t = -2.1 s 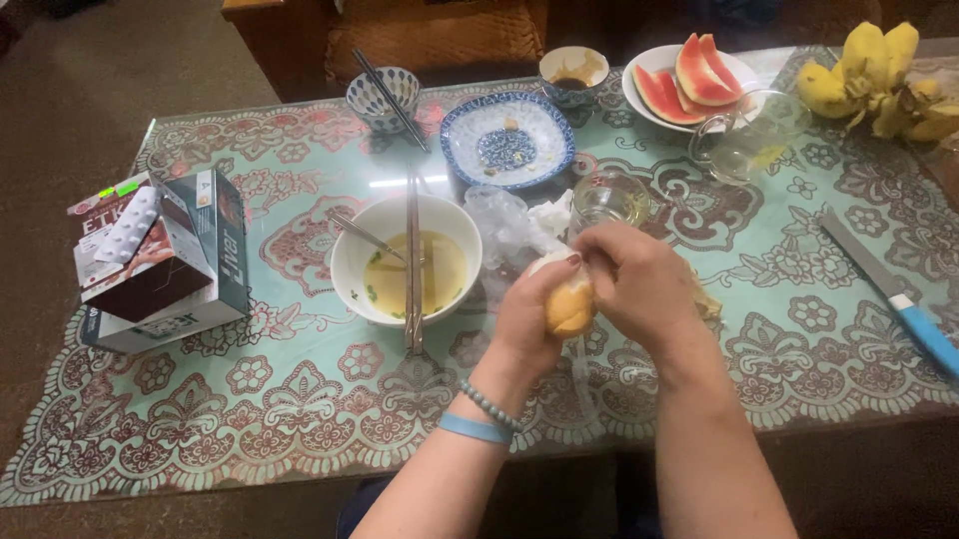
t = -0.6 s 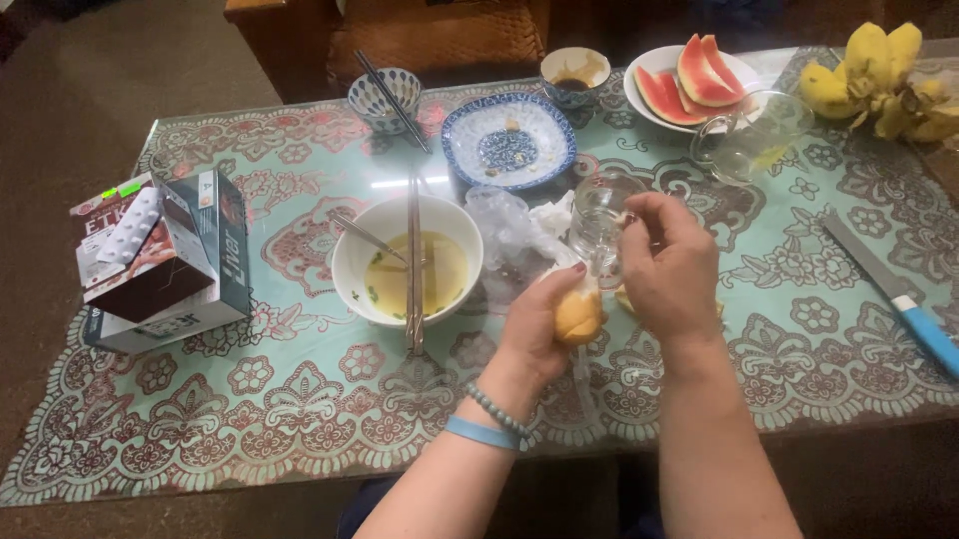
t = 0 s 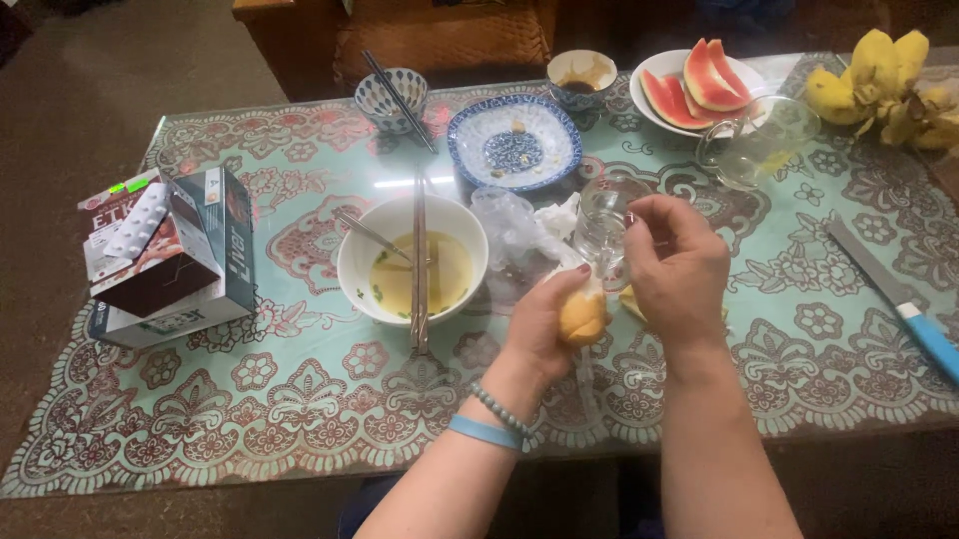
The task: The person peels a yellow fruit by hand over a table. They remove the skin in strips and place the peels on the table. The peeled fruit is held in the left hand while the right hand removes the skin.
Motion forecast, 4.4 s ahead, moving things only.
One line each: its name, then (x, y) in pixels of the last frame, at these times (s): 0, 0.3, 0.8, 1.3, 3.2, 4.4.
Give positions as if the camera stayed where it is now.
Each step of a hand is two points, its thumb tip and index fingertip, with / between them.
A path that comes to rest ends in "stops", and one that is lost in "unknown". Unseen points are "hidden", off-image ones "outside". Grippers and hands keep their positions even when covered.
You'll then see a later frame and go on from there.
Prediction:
right hand: (638, 224)/(630, 211) (629, 224)/(623, 201) (645, 253)/(666, 235) (752, 446)/(735, 414) (731, 484)/(773, 502) (601, 264)/(581, 257)

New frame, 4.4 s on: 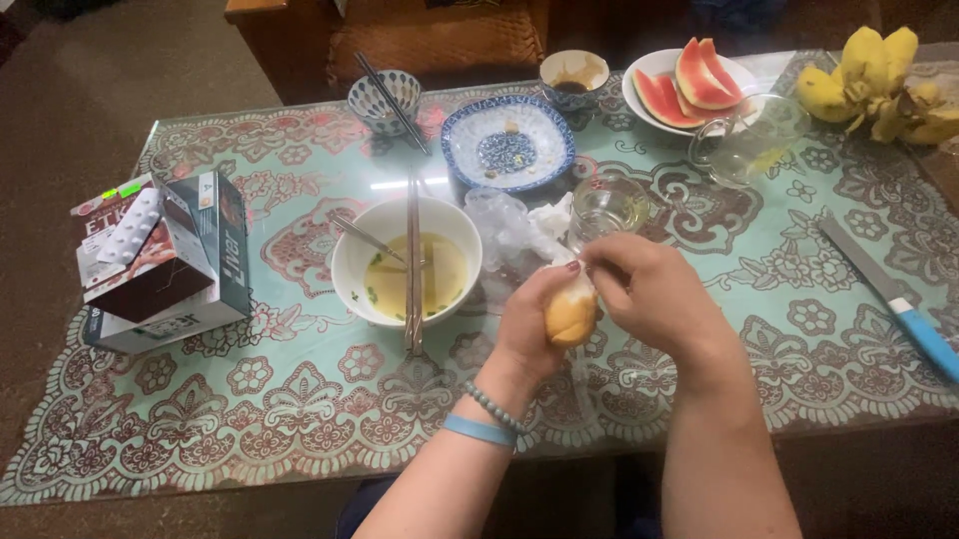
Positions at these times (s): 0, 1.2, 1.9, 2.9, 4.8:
left hand: (578, 270)/(571, 278) (584, 270)/(575, 262) (577, 268)/(571, 267) (577, 280)/(572, 284) (584, 289)/(573, 296)
right hand: (594, 265)/(574, 258) (603, 266)/(587, 254) (605, 250)/(589, 234) (636, 220)/(631, 209) unknown

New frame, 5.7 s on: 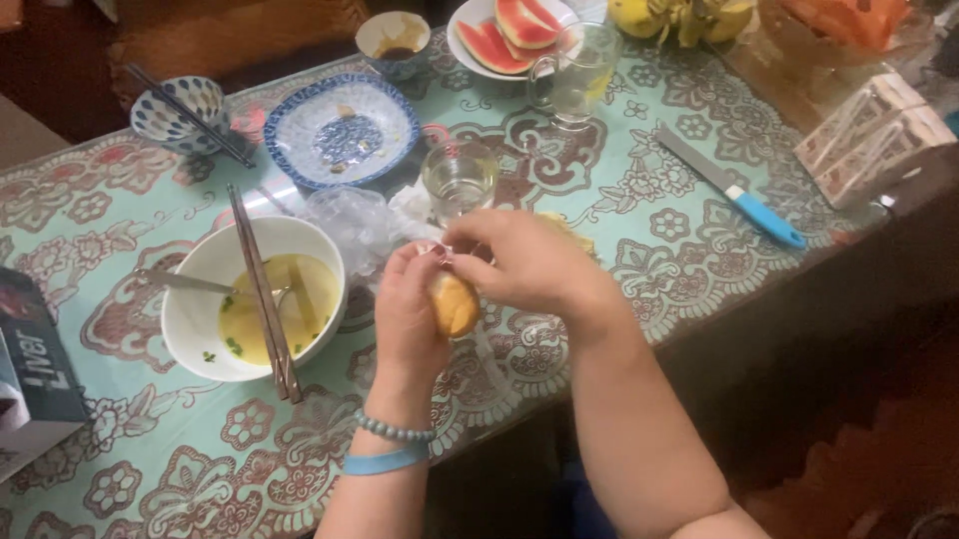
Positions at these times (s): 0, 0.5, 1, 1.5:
right hand: (448, 261)/(439, 251) (462, 244)/(449, 246) stops

